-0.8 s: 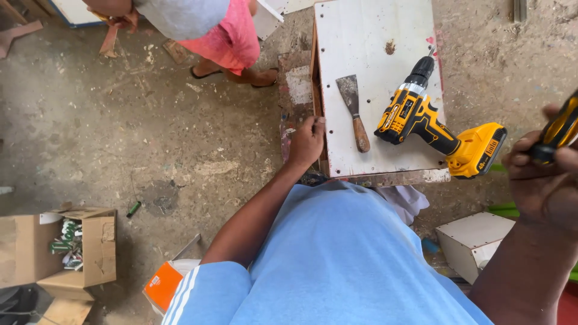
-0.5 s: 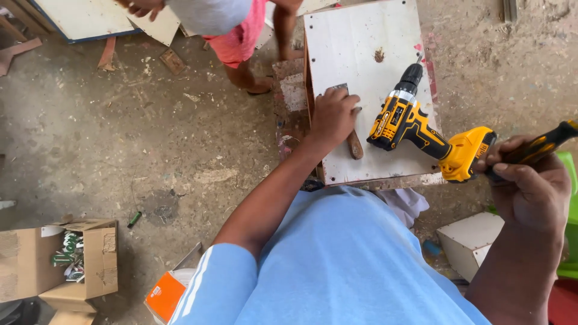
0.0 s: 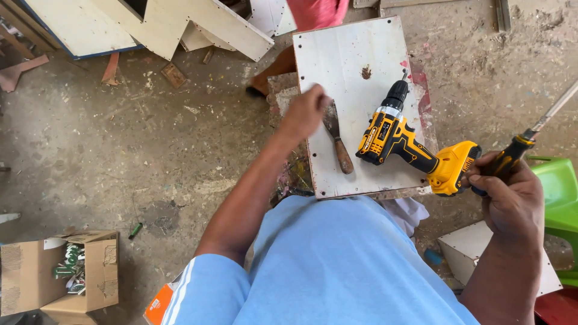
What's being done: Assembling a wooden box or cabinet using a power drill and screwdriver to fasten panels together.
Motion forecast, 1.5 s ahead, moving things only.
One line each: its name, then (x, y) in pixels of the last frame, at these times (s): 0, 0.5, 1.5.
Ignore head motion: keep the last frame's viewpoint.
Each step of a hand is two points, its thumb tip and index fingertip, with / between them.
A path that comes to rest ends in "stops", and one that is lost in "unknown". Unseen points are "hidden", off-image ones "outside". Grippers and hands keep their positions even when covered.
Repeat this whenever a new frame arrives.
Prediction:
black and yellow screwdriver: (524, 142) (506, 128) (376, 136)
putty knife with wooden handle: (337, 137) (337, 137) (352, 121)
left hand: (329, 101)/(324, 109) (259, 153)/(262, 156) (344, 140)/(356, 128)
right hand: (474, 177)/(482, 161) (466, 171)/(471, 157) (383, 172)/(390, 143)

